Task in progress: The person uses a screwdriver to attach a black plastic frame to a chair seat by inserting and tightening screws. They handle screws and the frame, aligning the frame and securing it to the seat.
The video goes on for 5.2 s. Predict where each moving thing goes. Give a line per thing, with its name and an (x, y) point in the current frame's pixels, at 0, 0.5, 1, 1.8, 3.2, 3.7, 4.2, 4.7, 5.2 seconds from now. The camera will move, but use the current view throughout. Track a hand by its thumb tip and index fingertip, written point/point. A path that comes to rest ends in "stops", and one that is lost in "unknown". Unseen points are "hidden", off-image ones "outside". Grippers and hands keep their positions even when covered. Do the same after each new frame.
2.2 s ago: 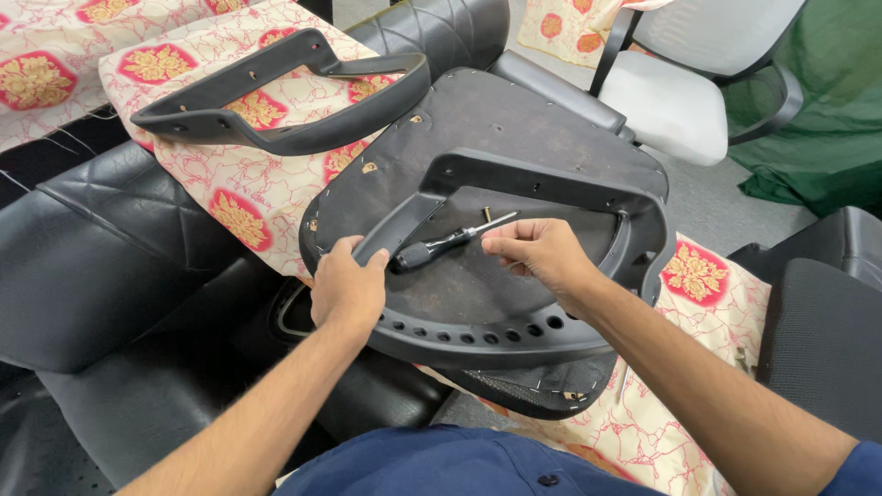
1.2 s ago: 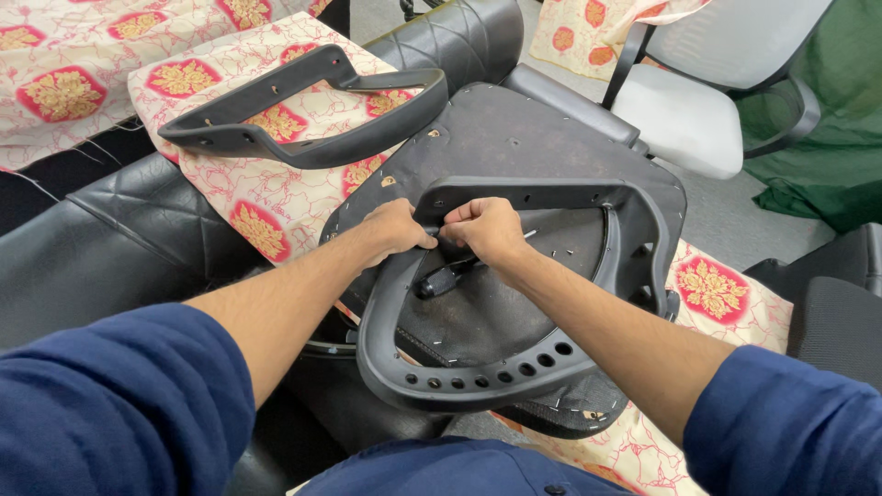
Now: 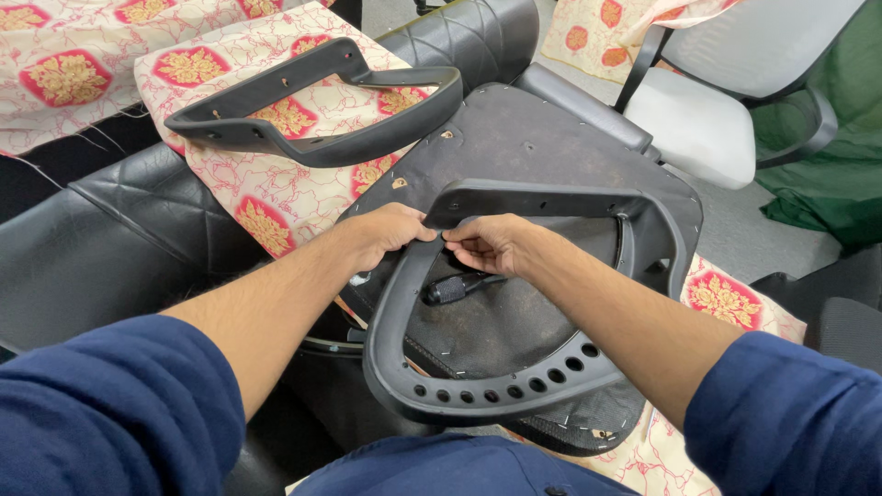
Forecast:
black-handled screwdriver: (469, 284) (469, 284) (488, 284) (515, 159) (497, 154) (497, 156) (501, 157) (494, 172) (511, 161)
right hand: (448, 238)/(451, 236) (443, 239)/(449, 241) (501, 288)/(486, 271) (486, 173)/(495, 154) (465, 177)/(473, 151) (465, 182)/(469, 161) (459, 178)/(479, 169) (456, 193)/(473, 183) (471, 174)/(484, 173)

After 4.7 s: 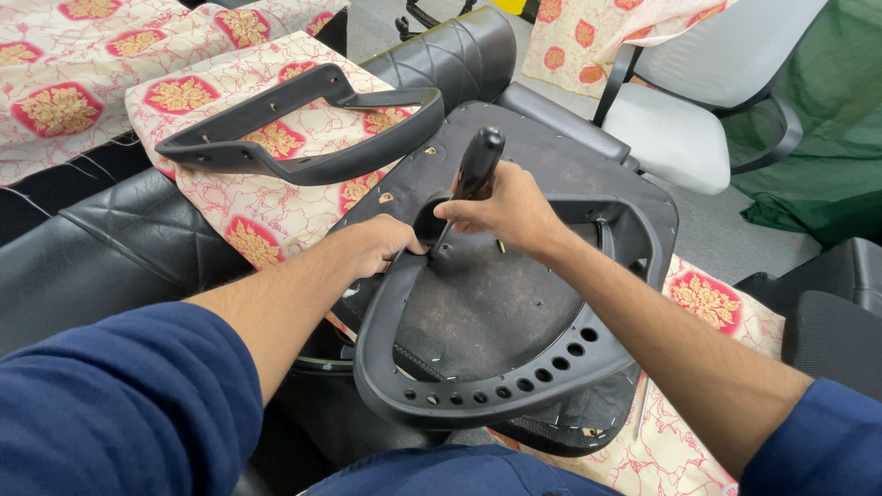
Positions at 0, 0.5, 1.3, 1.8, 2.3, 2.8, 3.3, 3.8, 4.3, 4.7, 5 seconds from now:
black-handled screwdriver: (467, 189) (483, 177) (479, 178) (456, 174) (467, 169) (462, 171) (464, 174) (462, 175) (468, 177) (462, 176) (459, 175)
right hand: (442, 209)/(459, 199) (456, 190)/(468, 189) (451, 194)/(466, 191) (452, 198)/(440, 185) (447, 193)/(462, 186) (444, 196)/(458, 187) (453, 197)/(449, 183) (454, 203)/(448, 182) (448, 194)/(449, 179) (446, 199)/(458, 189) (453, 203)/(447, 184)

